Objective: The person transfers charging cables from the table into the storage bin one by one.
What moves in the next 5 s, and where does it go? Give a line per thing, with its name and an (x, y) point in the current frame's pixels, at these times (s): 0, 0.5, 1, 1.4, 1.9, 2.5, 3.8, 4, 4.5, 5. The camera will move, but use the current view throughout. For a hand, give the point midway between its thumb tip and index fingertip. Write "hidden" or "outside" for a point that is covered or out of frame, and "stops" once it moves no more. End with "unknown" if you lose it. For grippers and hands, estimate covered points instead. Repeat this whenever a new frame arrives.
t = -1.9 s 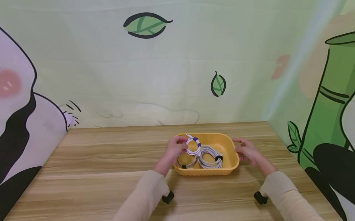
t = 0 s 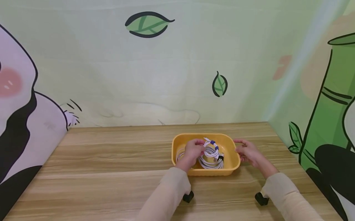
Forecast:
coiled white cable with blue ties: (211, 149) (213, 148) (215, 147) (215, 147) (219, 147) (220, 147) (222, 148) stops
left hand: (201, 143) (203, 143) (205, 141) (205, 141) (207, 141) (209, 141) (211, 141) stops

